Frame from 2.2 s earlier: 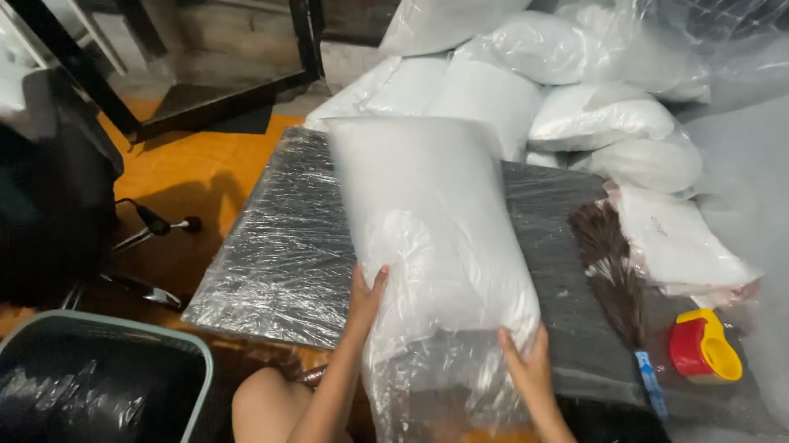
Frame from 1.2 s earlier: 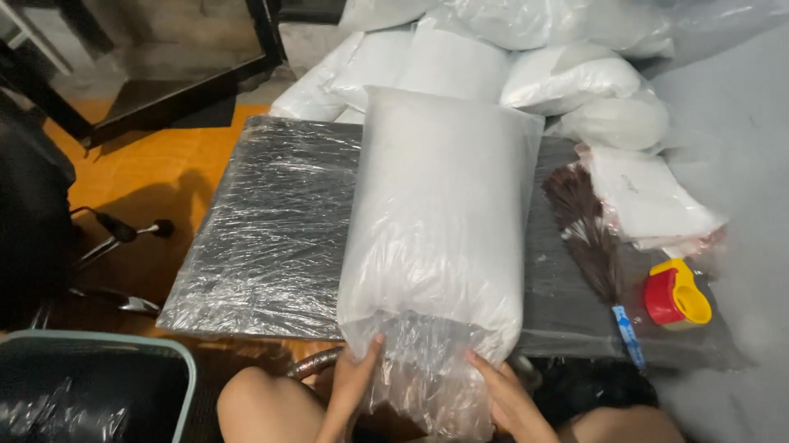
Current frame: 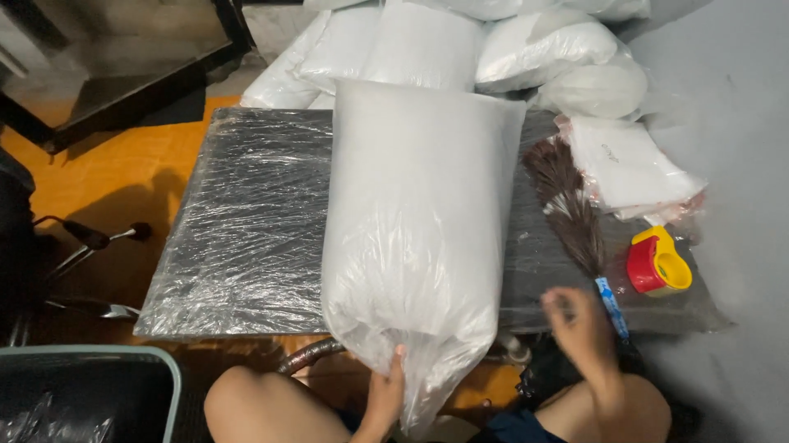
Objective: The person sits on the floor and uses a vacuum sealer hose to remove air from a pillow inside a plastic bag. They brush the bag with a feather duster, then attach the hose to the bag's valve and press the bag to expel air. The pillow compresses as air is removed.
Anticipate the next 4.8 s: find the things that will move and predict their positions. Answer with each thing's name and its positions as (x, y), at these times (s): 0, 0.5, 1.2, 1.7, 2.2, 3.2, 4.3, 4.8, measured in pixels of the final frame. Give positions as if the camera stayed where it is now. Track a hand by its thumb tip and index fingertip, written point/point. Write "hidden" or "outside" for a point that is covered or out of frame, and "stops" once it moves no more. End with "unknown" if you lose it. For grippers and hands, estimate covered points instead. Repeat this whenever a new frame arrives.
brown feather duster with blue handle: (574, 221) (577, 223) (506, 185) (436, 171) (478, 105) (540, 223) (433, 134) (341, 312)
left hand: (400, 349)/(395, 342) (390, 361)/(383, 360) (391, 361)/(385, 357) (392, 362)/(394, 354) stops
right hand: (549, 299)/(551, 294) (601, 289)/(611, 287) (566, 245)/(569, 218) (517, 208)/(509, 191) (506, 143)/(511, 119) (545, 288)/(543, 278) (498, 175)/(492, 168) (431, 278)/(420, 256)

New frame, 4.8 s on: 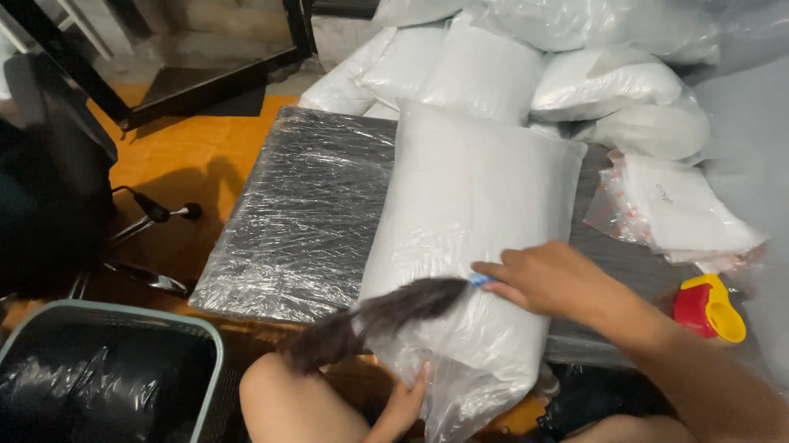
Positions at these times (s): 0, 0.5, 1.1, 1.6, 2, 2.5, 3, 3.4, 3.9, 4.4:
white pillow in clear plastic bag: (471, 252) (470, 256) (465, 261) (456, 211) (450, 232) (443, 260) (436, 247) stops
brown feather duster with blue handle: (394, 310) (624, 218) (614, 236) (614, 236) (614, 236) (600, 229) (527, 177) (479, 322) (501, 248) (583, 224)
left hand: (426, 365)/(424, 360) (426, 367)/(421, 354) (385, 335)/(339, 300) (424, 365)/(428, 355) unknown
right hand: (486, 290)/(475, 267) (634, 284)/(640, 277) (551, 321)/(529, 312) (436, 325)/(450, 266) (466, 369)/(456, 341) (625, 302)/(638, 309) (591, 280)/(588, 268) (596, 362)/(595, 344) (584, 354)/(582, 339) (584, 277)/(586, 266)

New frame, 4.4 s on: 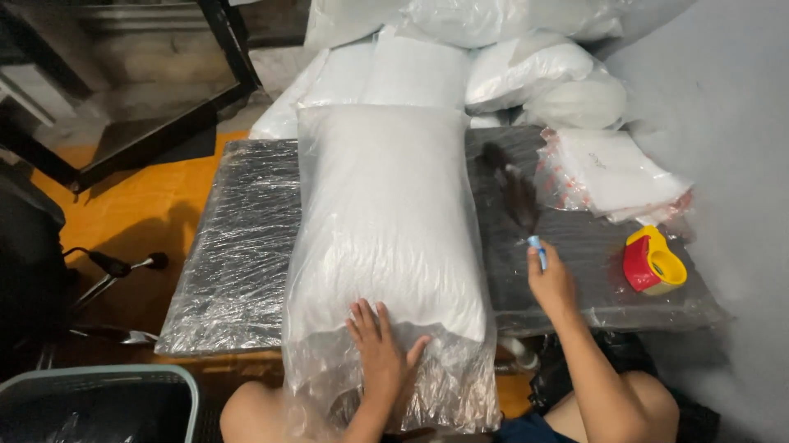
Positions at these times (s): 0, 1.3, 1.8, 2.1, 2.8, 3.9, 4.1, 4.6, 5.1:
brown feather duster with blue handle: (520, 203) (303, 265) (380, 132) (362, 173) (444, 284) (497, 188) (472, 191) (385, 179) (323, 290)
left hand: (431, 335)/(377, 306) (428, 338)/(382, 311) (426, 339)/(380, 311) (427, 337)/(379, 311) (274, 368)/(270, 356) (331, 301)/(286, 288) (335, 306)/(291, 291) (332, 309)/(293, 295) (341, 309)/(305, 301)
right hand: (532, 252)/(534, 241) (377, 208)/(367, 196) (437, 145)/(436, 137) (432, 196)/(427, 181) (540, 353)/(538, 334) (524, 268)/(526, 258) (514, 254)/(517, 248) (444, 230)/(437, 210) (412, 254)/(402, 243)

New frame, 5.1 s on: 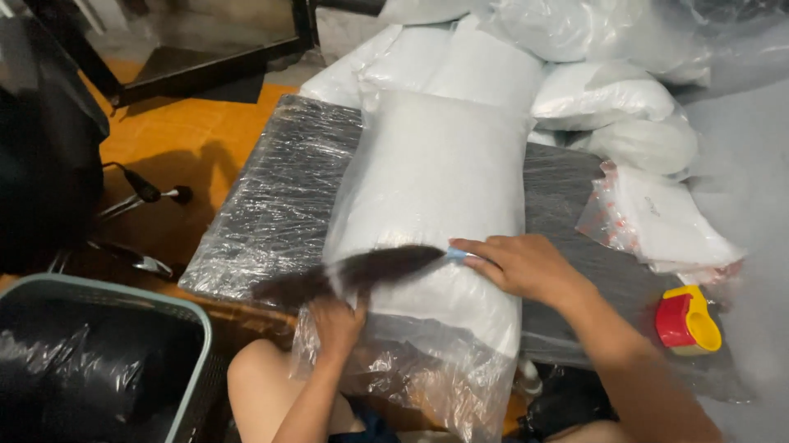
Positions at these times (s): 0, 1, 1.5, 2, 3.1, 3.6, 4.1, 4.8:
white pillow in clear plastic bag: (432, 246) (432, 246) (432, 246) (438, 241) (473, 219) (473, 231) (474, 237) (487, 233)
brown feather duster with blue handle: (370, 268) (444, 241) (458, 360) (608, 261) (601, 268) stops
left hand: (369, 291)/(334, 273) (354, 294)/(331, 269) (297, 280)/(300, 269) (344, 265)/(335, 270) (428, 241)/(394, 239) (368, 284)/(344, 268) (463, 400)/(460, 384) (529, 337)/(533, 310)
right hand: (470, 255)/(458, 241) (536, 303)/(529, 285) (580, 412)/(566, 394) (628, 337)/(619, 355) (542, 297)/(540, 297) (580, 344)/(573, 342) (551, 380)/(577, 375) (572, 395)/(585, 397)

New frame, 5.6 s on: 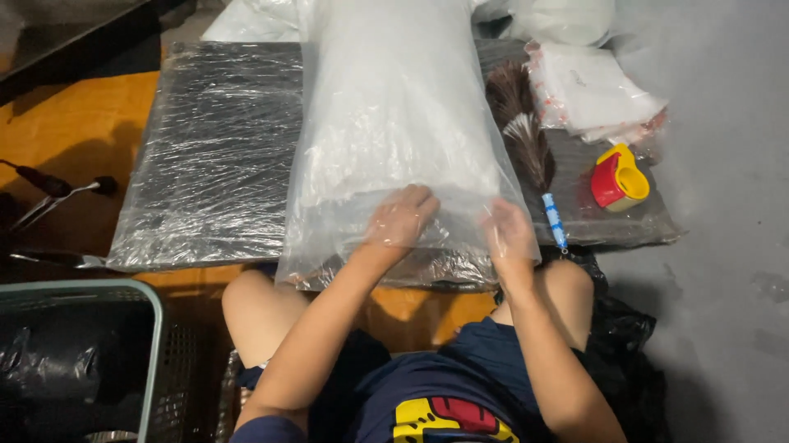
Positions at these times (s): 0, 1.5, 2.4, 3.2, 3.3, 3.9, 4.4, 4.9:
white pillow in clear plastic bag: (397, 135) (414, 130) (412, 139) (404, 137) stops
vacuum hose with grey pipe nozzle: hidden hidden (468, 286) (518, 277) (518, 278) (508, 279) (499, 278) (497, 274)
left hand: (428, 219)/(430, 215) (529, 200)/(548, 192) (527, 209)/(535, 208) (505, 242)/(475, 223) (490, 235)/(471, 223) (479, 234)/(470, 233) (474, 233)/(470, 234) (482, 243)/(475, 239)
right hand: (486, 220)/(498, 199) (465, 262)/(476, 249) (472, 303)/(477, 259) (527, 249)/(532, 222) (522, 251)/(528, 223) (504, 254)/(506, 229) (494, 252)/(496, 230) (489, 242)/(494, 218)

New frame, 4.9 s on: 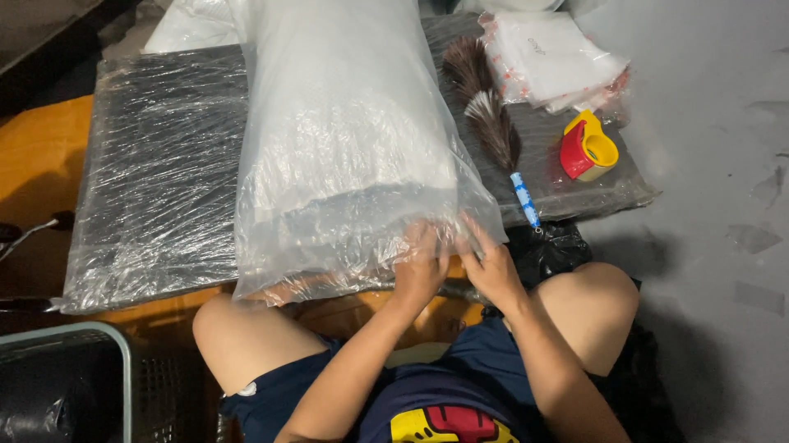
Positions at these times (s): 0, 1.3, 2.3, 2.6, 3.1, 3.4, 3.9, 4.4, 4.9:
vacuum hose with grey pipe nozzle: (471, 268) (469, 267) (456, 261) (462, 264) (458, 270) (457, 271) (457, 274) (453, 276) (459, 280)
left hand: (450, 239)/(443, 236) (433, 213)/(426, 214) (438, 229)/(437, 227) (449, 246)/(441, 243) (465, 265)/(455, 245) (458, 266)/(455, 256) (461, 263)/(459, 259) (460, 259)/(457, 255) (464, 258)/(438, 238)
right hand: (457, 238)/(460, 211) (462, 244)/(467, 219) (441, 222)/(446, 190) (451, 218)/(458, 198) (452, 207)/(452, 199) (443, 198)/(455, 195) (444, 204)/(449, 208) (438, 205)/(447, 213) (450, 214)/(451, 209)

